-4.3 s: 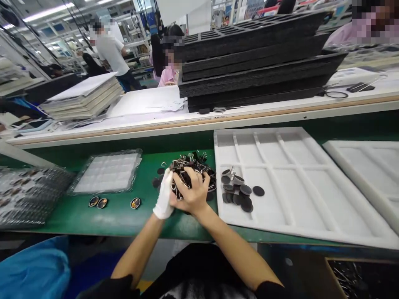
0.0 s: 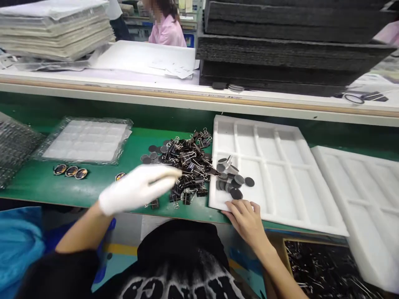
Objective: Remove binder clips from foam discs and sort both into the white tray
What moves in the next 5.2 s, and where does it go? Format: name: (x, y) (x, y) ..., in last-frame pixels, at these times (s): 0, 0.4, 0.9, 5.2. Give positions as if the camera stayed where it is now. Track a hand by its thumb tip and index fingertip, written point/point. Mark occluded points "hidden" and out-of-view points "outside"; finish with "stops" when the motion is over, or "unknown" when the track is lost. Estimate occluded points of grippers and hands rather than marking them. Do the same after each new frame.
left hand: (172, 178)/(181, 174) (207, 137)/(208, 125) (205, 138)/(206, 135) (149, 231)/(148, 231)
right hand: (226, 209)/(227, 206) (238, 214)/(234, 210) (231, 207)/(229, 203) unknown

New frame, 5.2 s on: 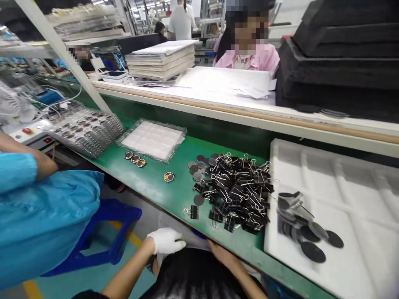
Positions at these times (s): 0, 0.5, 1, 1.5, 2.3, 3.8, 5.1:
round copper and black metal part: (169, 177) (165, 175) (240, 176) (250, 175) (273, 174) (273, 166) (311, 156)
dark foam disc: hidden (310, 290) (284, 190) (259, 174) (277, 172) (275, 164) (311, 156)
black binder clip: hidden hidden hidden hidden hidden (254, 159) (307, 169)
left hand: (180, 237)/(178, 236) (172, 180)/(166, 173) (251, 187)/(246, 170) (260, 182)/(257, 167) (239, 181)/(229, 170) (247, 164)/(231, 162) (251, 186)/(244, 175)

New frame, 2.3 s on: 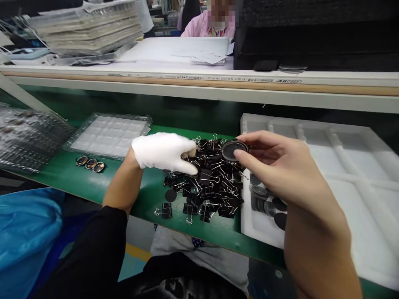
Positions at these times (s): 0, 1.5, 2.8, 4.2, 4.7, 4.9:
round copper and black metal part: (234, 153) (231, 143) (264, 124) (241, 144) (251, 146) (248, 146)
dark foam disc: (234, 150) (225, 139) (257, 123) (237, 142) (247, 147) (245, 147)
black binder clip: hidden (206, 138) (255, 138) (248, 142) (259, 146) (256, 147)
black binder clip: hidden hidden hidden (225, 137) (236, 144) (235, 144)
left hand: (200, 169)/(191, 158) (203, 148)/(186, 148) (216, 171)/(210, 161) (218, 143)/(209, 146) (226, 153)/(222, 149) (225, 152)/(220, 151)
right hand: (231, 152)/(230, 144) (229, 143)/(230, 135) (266, 120)/(258, 120) (234, 147)/(235, 139) (245, 150)/(244, 145) (244, 150)/(243, 145)

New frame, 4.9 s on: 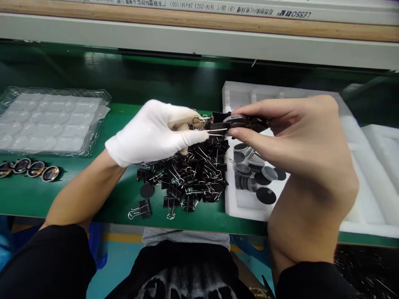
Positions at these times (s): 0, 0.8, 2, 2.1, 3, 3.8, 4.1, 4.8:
round copper and black metal part: (237, 123) (219, 123) (206, 123) (205, 124) (249, 84) (241, 89) stops
dark foam disc: (237, 125) (219, 125) (206, 125) (205, 126) (249, 84) (241, 88) stops
black binder clip: (256, 125) (237, 121) (225, 121) (224, 121) (256, 86) (248, 89) stops
black binder clip: (219, 122) (203, 119) (191, 127) (190, 127) (240, 85) (233, 89) stops
round copper and black metal part: (51, 173) (51, 173) (51, 173) (51, 173) (51, 173) (46, 177) (44, 179) (103, 168)
dark foam disc: hidden hidden hidden hidden hidden (242, 147) (244, 147) (252, 145)
left hand: (205, 135)/(198, 132) (207, 123)/(201, 122) (191, 106)/(187, 113) (191, 107)/(186, 115) (182, 92)/(179, 106) (104, 111)/(105, 126) (32, 172)/(19, 172) (102, 182)/(97, 178)
right hand: (229, 129)/(229, 122) (215, 128)/(214, 116) (210, 117)/(205, 111) (209, 118)/(204, 112) (247, 87)/(246, 82) (245, 143)/(248, 138) unknown

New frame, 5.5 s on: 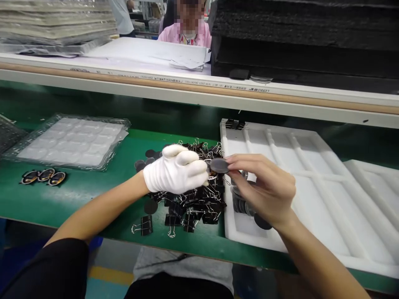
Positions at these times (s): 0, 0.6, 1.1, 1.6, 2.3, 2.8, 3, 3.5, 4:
round copper and black metal part: (208, 167) (210, 171) (215, 153) (215, 167) (203, 199) (201, 179) (200, 185) (208, 182) (210, 174)
dark foam disc: (219, 165) (212, 169) (216, 152) (216, 167) (205, 198) (201, 181) (201, 186) (209, 183) (211, 175)
black binder clip: hidden hidden hidden (184, 167) (179, 158) (180, 158) (180, 161) (180, 160) (191, 151)
left hand: (205, 179)/(200, 177) (198, 174)/(201, 173) (181, 191)/(180, 187) (187, 174)/(176, 174) (194, 142)/(183, 156) (191, 140)/(179, 156) (192, 143)/(185, 157) (192, 140)/(184, 160) (197, 159)/(197, 145)
right hand: (229, 172)/(225, 171) (211, 167)/(209, 161) (213, 150)/(214, 149) (214, 167)/(215, 161) (205, 201)/(202, 193) (202, 181)/(198, 179) (203, 186)/(196, 183) (209, 186)/(207, 178) (211, 177)/(207, 172)

